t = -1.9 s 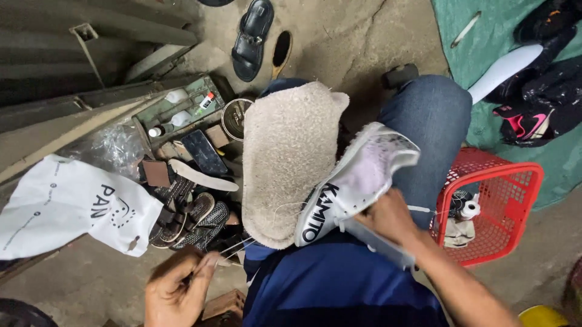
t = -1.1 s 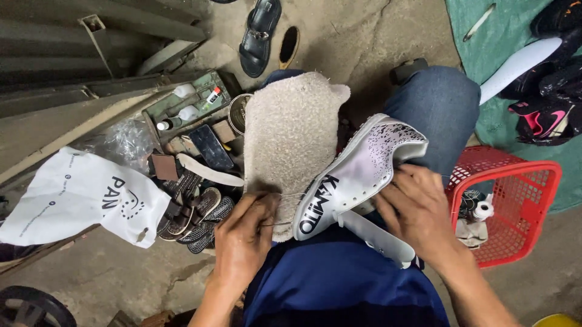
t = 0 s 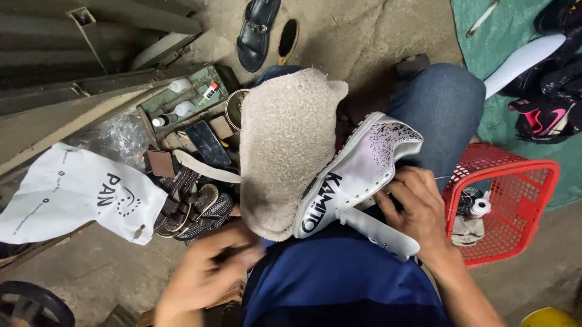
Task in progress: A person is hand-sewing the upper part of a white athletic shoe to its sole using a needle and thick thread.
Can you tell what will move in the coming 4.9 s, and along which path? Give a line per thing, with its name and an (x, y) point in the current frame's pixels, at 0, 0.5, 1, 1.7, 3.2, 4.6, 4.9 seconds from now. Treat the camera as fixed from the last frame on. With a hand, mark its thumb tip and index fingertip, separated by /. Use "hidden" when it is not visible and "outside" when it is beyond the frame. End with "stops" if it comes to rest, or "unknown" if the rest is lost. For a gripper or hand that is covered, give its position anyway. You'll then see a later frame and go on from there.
sewing awl needle: (292, 232) (294, 237) (297, 242) (294, 253) (291, 226) (302, 219) (303, 217)
thick white thread: (442, 178) (279, 202) hidden hidden (420, 212) stops
left hand: (255, 254)/(250, 257) (204, 221)/(203, 210) (287, 224)/(292, 218) (296, 225)/(299, 218) (273, 256)/(286, 228) (292, 234)/(306, 208) (291, 232)/(309, 206)
right hand: (376, 191)/(383, 187) (466, 184)/(467, 199) (382, 206)/(373, 196) (390, 181)/(397, 177) (327, 222)/(325, 218) (327, 216)/(346, 228) (327, 215)/(339, 223)

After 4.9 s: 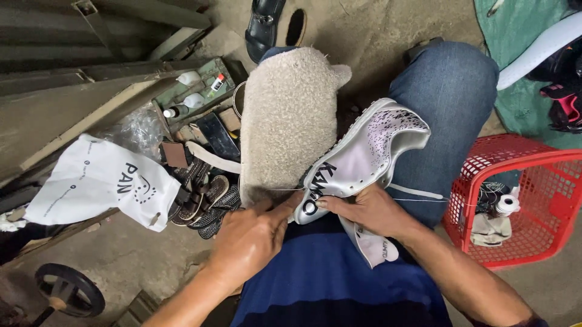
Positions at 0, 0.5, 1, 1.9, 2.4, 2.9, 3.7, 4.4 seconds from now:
white KAMITO athletic shoe: (360, 161) (359, 160) (348, 163) (348, 163) (342, 160) (354, 160) (357, 166) (358, 161)
sewing awl needle: (295, 203) hidden hidden (288, 192) (287, 192) (278, 179) (280, 185) (281, 185)
thick white thread: (418, 200) (418, 200) (420, 187) (445, 212) (279, 183) (419, 205) (438, 214) (443, 204)
left hand: (282, 218)/(302, 192) (290, 214)/(305, 190) (267, 207)/(293, 192) (266, 214)/(286, 198) (263, 209)/(285, 197) (265, 192)/(281, 187) (270, 199)/(286, 189) (289, 197)/(269, 197)
right hand: (318, 202)/(331, 209) (316, 203)/(328, 211) (474, 177)/(469, 170) (440, 197)/(424, 190) (341, 172)/(340, 166) (331, 183)/(326, 169) (345, 191)/(332, 182) (349, 183)/(339, 182)

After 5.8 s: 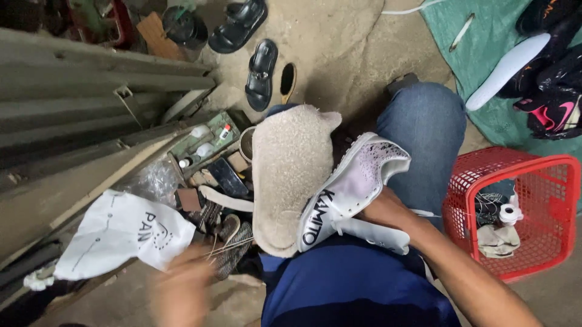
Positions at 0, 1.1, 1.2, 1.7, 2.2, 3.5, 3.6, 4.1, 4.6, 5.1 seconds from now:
white KAMITO athletic shoe: (349, 188) (354, 194) (354, 197) (358, 194) (351, 187) (348, 181) (346, 183) (349, 147) (356, 140) (386, 145)
sewing awl needle: hidden (284, 252) (286, 251) (150, 300) (271, 248) (290, 243) (294, 243) (292, 223) (291, 198) (280, 214)
thick white thread: (231, 245) (428, 185) (428, 188) (434, 188) (410, 209) (432, 184) stops
left hand: (201, 270)/(193, 265) (288, 234)/(281, 225) (289, 231)/(284, 218) (193, 278)/(194, 289) (275, 238)/(276, 218) (303, 248)/(295, 231) (307, 252)/(295, 230) (299, 226)/(284, 202) (311, 212)/(299, 187) (283, 238)/(274, 208)
right hand: (343, 204)/(345, 195) (361, 223)/(352, 206) (356, 229)/(345, 207) (345, 223)/(361, 215) (433, 199)/(426, 193) (365, 204)/(364, 190) (364, 210)/(360, 201) (358, 195)/(354, 186) (328, 191)/(322, 170) (341, 199)/(341, 190)

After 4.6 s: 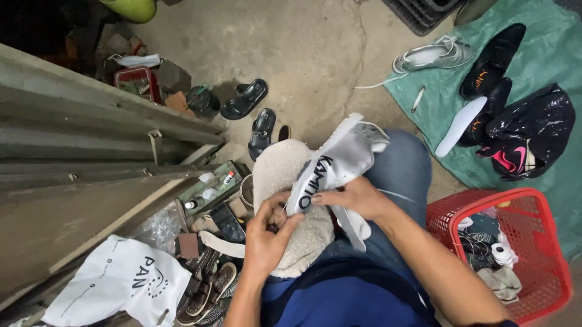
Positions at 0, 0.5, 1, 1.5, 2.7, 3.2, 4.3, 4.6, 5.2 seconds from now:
white KAMITO athletic shoe: (335, 162) (360, 167) (355, 165) (355, 165) (349, 196) (350, 196) (334, 202) (330, 206) (330, 206)
sewing awl needle: (284, 207) (274, 219) (298, 203) (296, 200) (288, 223) (296, 225) (289, 226) stops
thick white thread: (392, 184) (392, 184) (392, 184) (392, 184) (392, 184) (392, 184) (392, 184) (413, 212) (455, 203)
left hand: (301, 219)/(290, 199) (277, 240)/(269, 214) (282, 228)/(293, 207) (279, 225)/(291, 203) (267, 246)/(283, 228) (270, 248)/(291, 228) (269, 237)/(289, 227) (266, 244)/(282, 230) (268, 242)/(285, 230)
right hand: (315, 203)/(309, 186) (326, 211)/(326, 203) (325, 204)/(322, 201) (324, 201)/(324, 196) (313, 230)/(313, 226) (308, 224)/(310, 228) (357, 226)/(348, 218) (472, 194)/(473, 192) (469, 206)/(458, 204)

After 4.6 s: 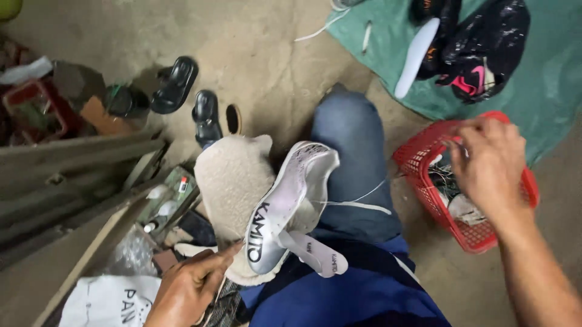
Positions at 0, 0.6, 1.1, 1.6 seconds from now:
thick white thread: (373, 190) (404, 220) (352, 193) (323, 239)
right hand: (432, 152)/(433, 149) (425, 198)/(413, 200) (389, 175)/(382, 169) (374, 224)/(368, 232)

